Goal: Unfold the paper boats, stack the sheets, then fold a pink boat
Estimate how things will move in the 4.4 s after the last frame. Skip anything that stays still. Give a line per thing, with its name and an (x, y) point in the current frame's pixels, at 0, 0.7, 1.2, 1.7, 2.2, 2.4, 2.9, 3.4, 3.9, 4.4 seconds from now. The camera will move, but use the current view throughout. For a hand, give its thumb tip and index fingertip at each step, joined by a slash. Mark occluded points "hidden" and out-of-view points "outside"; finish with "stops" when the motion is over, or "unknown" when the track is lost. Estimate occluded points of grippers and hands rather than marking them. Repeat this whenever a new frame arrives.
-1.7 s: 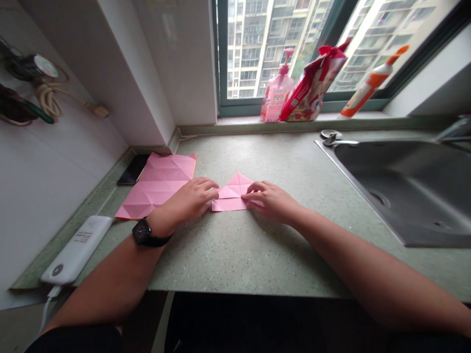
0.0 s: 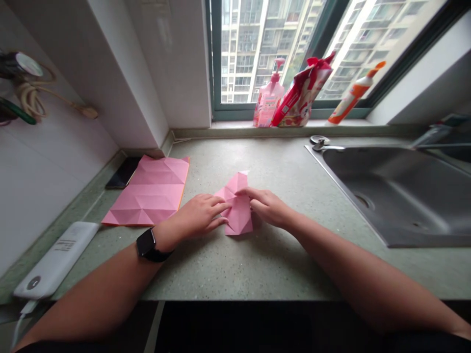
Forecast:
folded pink paper: (237, 204) (232, 200) (230, 199) (232, 198) (230, 197) (231, 196) stops
left hand: (228, 221)/(232, 210) (227, 219)/(224, 206) (216, 212)/(220, 214) (211, 203)/(221, 195) (207, 201)/(214, 193) (206, 198)/(214, 191) (222, 213)/(230, 209) stops
right hand: (248, 201)/(235, 197) (244, 206)/(243, 208) (245, 208)/(236, 210) (250, 202)/(238, 195) (251, 198)/(241, 193) (251, 196)/(241, 192) (250, 196)/(240, 191) (239, 209)/(232, 209) (245, 209)/(242, 214) (268, 208)/(270, 218)

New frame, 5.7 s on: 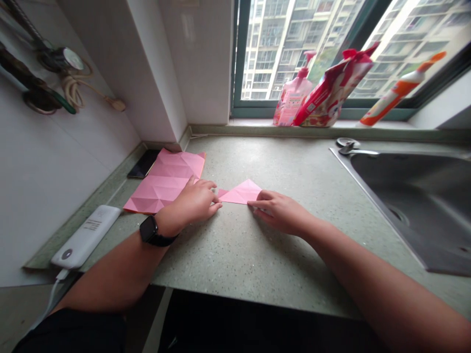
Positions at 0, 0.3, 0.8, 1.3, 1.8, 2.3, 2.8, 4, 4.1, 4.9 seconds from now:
folded pink paper: (245, 193) (245, 193) (245, 193) (240, 185) (241, 189) (237, 192) (235, 196) stops
left hand: (221, 205)/(218, 208) (222, 192)/(214, 196) (229, 202)/(229, 203) (230, 204)/(230, 205) (231, 209)/(240, 207) (234, 214)/(243, 210) (239, 220)/(244, 215) (245, 226)/(253, 214) stops
right hand: (255, 211)/(247, 210) (255, 210)/(247, 209) (257, 206)/(247, 203) (253, 210)/(245, 208) (247, 219)/(244, 208) (251, 212)/(249, 213) (257, 208)/(255, 210) (252, 205)/(250, 198) (251, 206)/(249, 197) (262, 198)/(259, 185)

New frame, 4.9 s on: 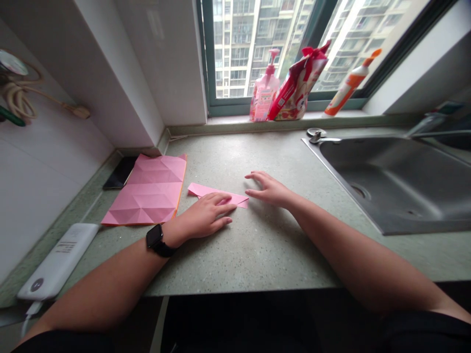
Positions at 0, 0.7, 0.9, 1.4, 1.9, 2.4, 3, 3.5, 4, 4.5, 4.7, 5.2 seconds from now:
folded pink paper: (219, 195) (219, 196) (217, 196) (230, 194) (230, 194) (228, 189) stops
left hand: (231, 221)/(237, 211) (230, 219)/(236, 206) (230, 217)/(237, 204) (203, 198)/(210, 195) (207, 196)/(208, 200) (217, 204)/(224, 198) (219, 203)/(224, 197) (220, 205)/(228, 206) (209, 207)/(218, 213) (208, 207)/(217, 213) (206, 207)/(215, 214) (219, 210)/(218, 203)
right hand: (246, 193)/(242, 181) (247, 188)/(240, 185) (240, 203)/(232, 205) (246, 195)/(240, 194) (241, 199)/(232, 189) (239, 205)/(231, 201) (236, 217)/(223, 208) (237, 213)/(226, 206) (237, 213)/(226, 206) (235, 210)/(226, 205) (237, 207)/(229, 204) (239, 204)/(228, 193)

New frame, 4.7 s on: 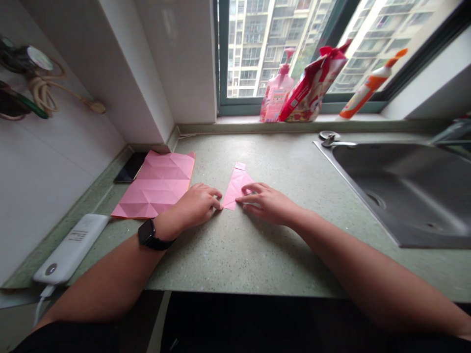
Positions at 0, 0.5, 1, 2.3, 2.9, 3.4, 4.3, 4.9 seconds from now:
folded pink paper: (238, 187) (237, 187) (239, 186) (240, 180) (235, 189) (236, 191) (227, 191) (226, 193)
left hand: (212, 206)/(221, 213) (225, 209)/(225, 203) (224, 208)/(224, 208) (217, 185)/(217, 189) (216, 194)/(212, 202) (226, 207)/(224, 209) (231, 209)/(232, 208) (232, 217)/(236, 208)
right hand: (244, 208)/(235, 204) (246, 205)/(235, 193) (250, 196)/(246, 182) (259, 178)/(256, 179) (252, 190)/(247, 193) (245, 202)/(239, 200) (240, 209)/(239, 209) (251, 200)/(248, 203)

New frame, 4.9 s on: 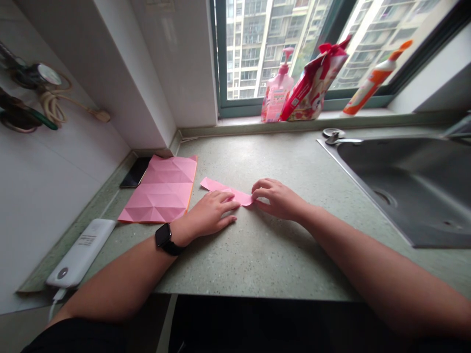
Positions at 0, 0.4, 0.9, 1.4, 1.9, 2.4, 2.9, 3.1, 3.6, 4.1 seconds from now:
folded pink paper: (229, 195) (228, 197) (228, 196) (227, 197) (227, 196) (227, 196) (228, 197) (228, 197) (231, 201) (239, 195)
left hand: (236, 219)/(240, 210) (238, 225)/(242, 213) (239, 225)/(245, 211) (239, 224)/(247, 208) (238, 225)/(245, 211) (238, 224)/(245, 211) (238, 225)/(245, 212) (238, 225)/(246, 209) (210, 198)/(221, 192) (226, 205)/(223, 189)
right hand: (254, 202)/(252, 204) (253, 203)/(251, 205) (252, 198)/(253, 201) (250, 199)/(250, 199) (244, 204)/(243, 193) (251, 202)/(251, 182) (260, 187)/(256, 174) (253, 197)/(246, 198) (253, 202)/(252, 204) (258, 190)/(257, 194)

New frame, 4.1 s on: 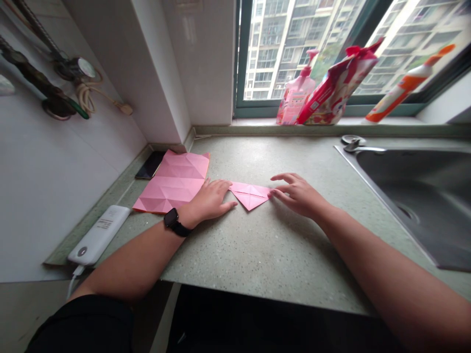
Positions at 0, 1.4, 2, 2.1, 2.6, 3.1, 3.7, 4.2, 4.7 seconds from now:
left hand: (236, 204)/(235, 188) (243, 208)/(246, 204) (242, 206)/(247, 199) (242, 205)/(247, 200) (239, 209)/(243, 213) (227, 212)/(235, 219) (226, 211)/(235, 220) (226, 210)/(233, 221) (237, 204)/(241, 206)
right hand: (270, 192)/(268, 196) (260, 205)/(255, 208) (257, 207)/(249, 206) (256, 211)/(246, 209) (254, 217)/(244, 213) (254, 217)/(245, 214) (248, 221)/(239, 214) (254, 210)/(251, 211) (255, 212)/(250, 212)

